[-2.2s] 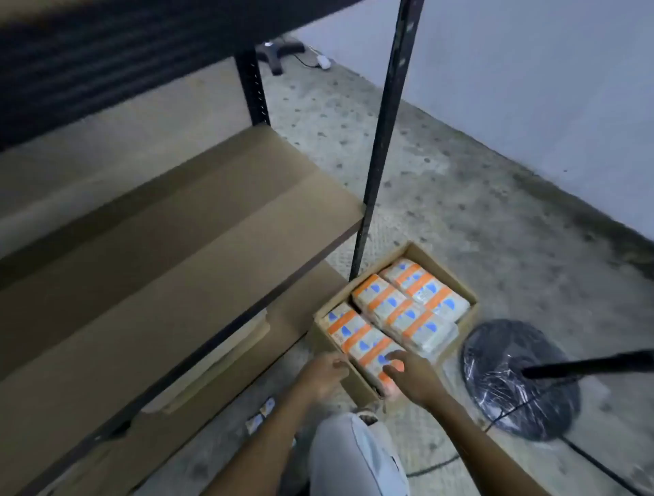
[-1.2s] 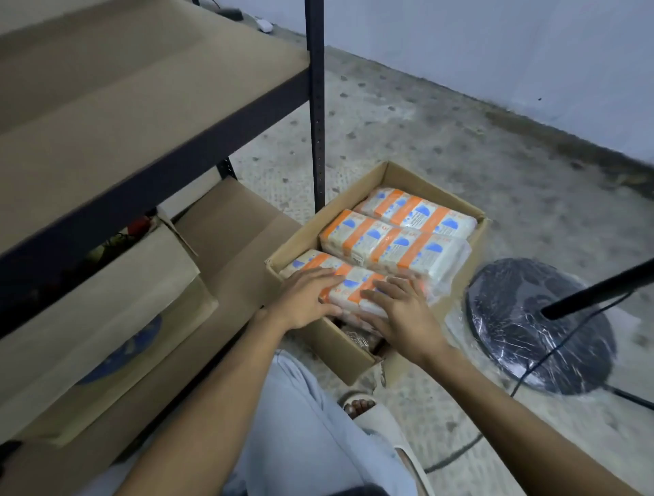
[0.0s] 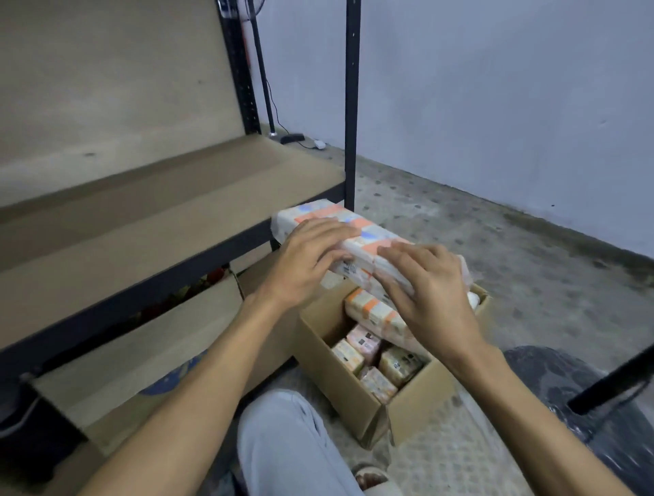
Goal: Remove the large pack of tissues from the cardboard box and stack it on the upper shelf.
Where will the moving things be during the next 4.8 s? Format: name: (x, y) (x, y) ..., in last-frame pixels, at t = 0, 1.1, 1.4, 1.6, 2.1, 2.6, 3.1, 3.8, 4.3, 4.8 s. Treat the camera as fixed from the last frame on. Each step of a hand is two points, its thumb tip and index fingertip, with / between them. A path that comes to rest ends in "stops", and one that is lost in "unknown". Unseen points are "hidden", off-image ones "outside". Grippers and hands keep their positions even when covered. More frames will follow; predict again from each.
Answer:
large white and orange tissue pack: (366, 245) (236, 174) (227, 177) (229, 173) (255, 150) (258, 139) (256, 136) (257, 136) (267, 141) (267, 141)
left hand: (347, 248)/(355, 229) (203, 207)/(187, 182) (203, 213)/(191, 203) (203, 212)/(192, 201) (218, 195)/(207, 189) (219, 195)/(209, 186) (219, 194)/(209, 187) (219, 194)/(209, 187) (233, 199)/(228, 192) (349, 249)/(350, 228)
right hand: (381, 273)/(381, 250) (224, 195)/(238, 184) (241, 216)/(246, 176) (249, 206)/(253, 171) (267, 176)/(271, 148) (268, 159)/(272, 136) (265, 158)/(269, 133) (270, 159)/(270, 133) (286, 180)/(283, 155) (360, 256)/(361, 235)

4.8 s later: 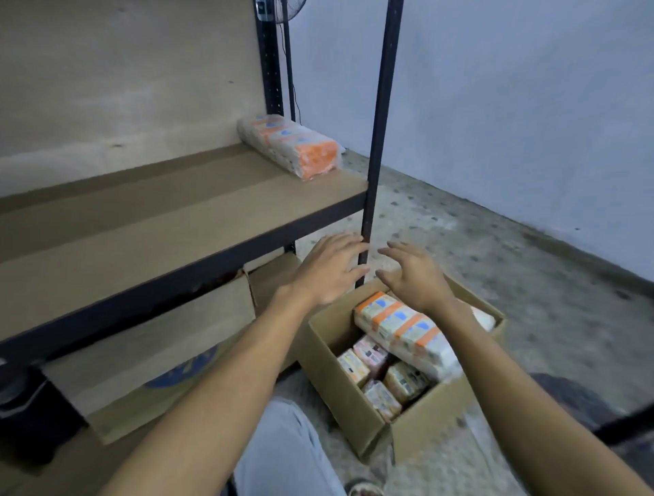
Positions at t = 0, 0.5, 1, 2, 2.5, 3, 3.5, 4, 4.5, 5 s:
large white and orange tissue pack: (407, 332) (409, 325) (411, 329) (409, 311) (418, 247) (321, 198) (260, 183) (244, 179) (238, 177) (240, 149)
left hand: (367, 262)/(370, 240) (392, 338)/(393, 315) (400, 348)/(406, 316) (397, 316)/(404, 296) (391, 250)/(405, 227) (292, 207)/(307, 177) (244, 201)/(239, 163) (220, 210)/(209, 198) stops
right hand: (378, 270)/(380, 248) (413, 353)/(419, 333) (419, 367)/(422, 335) (424, 340)/(425, 311) (434, 284)/(440, 252) (332, 229)/(336, 198) (270, 211)/(270, 186) (252, 209)/(265, 169) (253, 205)/(258, 174) (252, 172)/(260, 148)

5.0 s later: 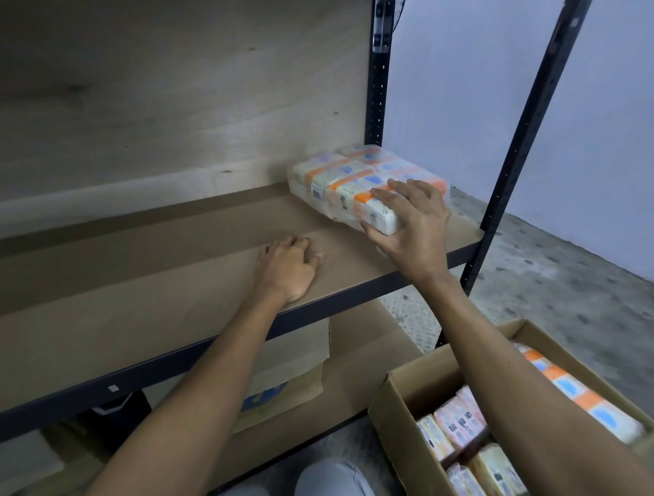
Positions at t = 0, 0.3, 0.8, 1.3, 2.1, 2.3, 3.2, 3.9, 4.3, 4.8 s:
large white and orange tissue pack: (353, 192) (372, 156) (391, 153) (381, 149) (380, 147) (380, 146) (392, 150) stops
left hand: (320, 250)/(309, 236) (329, 243)/(318, 229) (346, 234)/(334, 222) (346, 233)/(335, 223) (347, 234)/(336, 224) (346, 234)/(335, 224) (348, 238)/(339, 225) (445, 329)/(446, 296) (502, 389)/(504, 358) (520, 405)/(525, 376)
right hand: (363, 219)/(375, 193) (384, 178)/(399, 155) (404, 166)/(415, 148) (394, 158)/(403, 142) (397, 155)/(405, 141) (395, 156)/(404, 141) (418, 186)/(422, 163) (456, 339)/(458, 311) (533, 414)/(533, 388) (548, 424)/(558, 399)

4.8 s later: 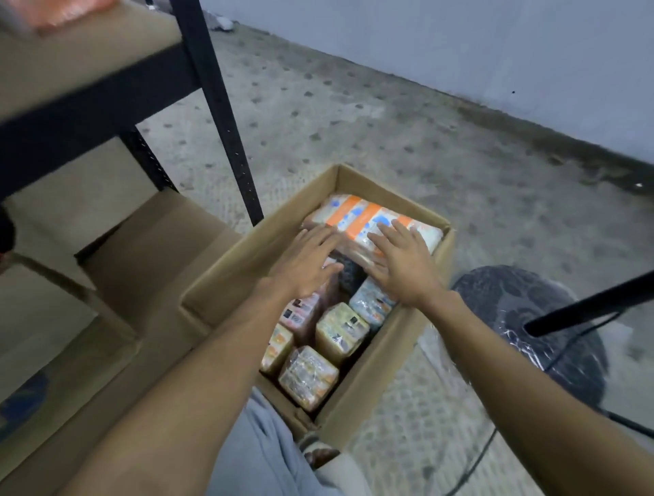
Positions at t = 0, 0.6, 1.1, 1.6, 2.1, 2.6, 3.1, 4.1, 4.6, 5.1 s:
large white and orange tissue pack: (373, 227) (372, 229) (358, 231) (340, 205) (169, 87) outside outside outside outside hidden
left hand: (341, 261)/(342, 228) (353, 243)/(355, 211) (346, 233)/(345, 210) (316, 223)/(314, 181) outside outside outside outside outside outside
right hand: (368, 268)/(374, 239) (371, 255)/(373, 218) (371, 249)/(373, 223) (363, 251)/(367, 204) (135, 162)/(103, 42) outside outside outside outside unknown

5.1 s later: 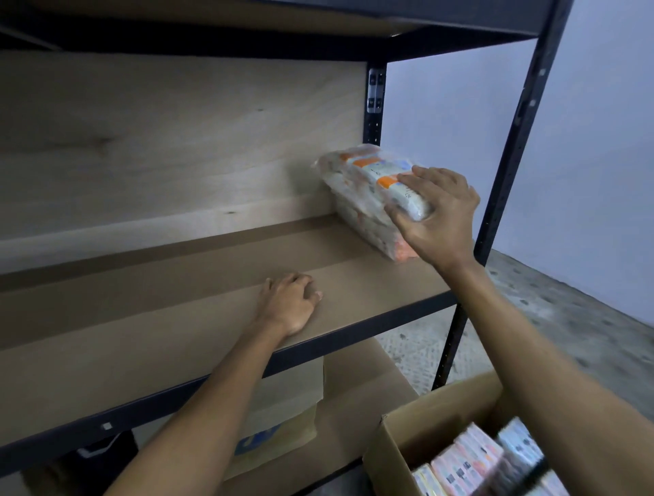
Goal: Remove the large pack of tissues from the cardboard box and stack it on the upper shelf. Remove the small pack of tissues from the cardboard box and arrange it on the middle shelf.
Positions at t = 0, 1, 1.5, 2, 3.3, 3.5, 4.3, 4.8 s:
large white and orange tissue pack: (373, 182) (376, 168) (371, 169) (371, 168) (385, 168) stops
small yellow tissue pack: (427, 482) (427, 482) (427, 482) (427, 482) (427, 482) (427, 482) (427, 482) outside
left hand: (320, 288)/(313, 274) (337, 274)/(329, 262) (338, 273)/(330, 262) (338, 273)/(330, 262) (401, 310)/(397, 284) (445, 363)/(439, 332) (452, 469)/(435, 436) (458, 478)/(422, 458)
right hand: (387, 202)/(398, 180) (384, 173)/(391, 155) (379, 174)/(385, 157) (380, 175)/(386, 155) (436, 296)/(437, 271) (459, 347)/(459, 321) (454, 484)/(444, 446) (451, 479)/(448, 438)

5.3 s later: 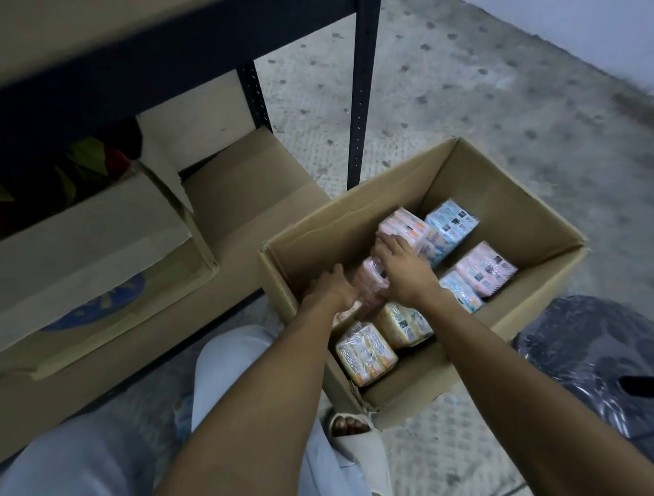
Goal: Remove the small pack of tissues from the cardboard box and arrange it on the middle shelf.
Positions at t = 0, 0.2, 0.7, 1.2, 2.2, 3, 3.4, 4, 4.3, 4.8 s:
small yellow tissue pack: (344, 311) (342, 309) (335, 296) (313, 316) hidden hidden hidden hidden outside outside
small pink tissue pack: (372, 278) (374, 276) (387, 278) (427, 275) hidden hidden outside outside outside outside
left hand: (362, 288)/(336, 270) (355, 284)/(345, 275) (355, 273)/(352, 256) (343, 265)/(336, 225) unknown
right hand: (378, 292)/(373, 249) (381, 290)/(371, 246) (395, 278)/(389, 234) (435, 260)/(448, 199) unknown

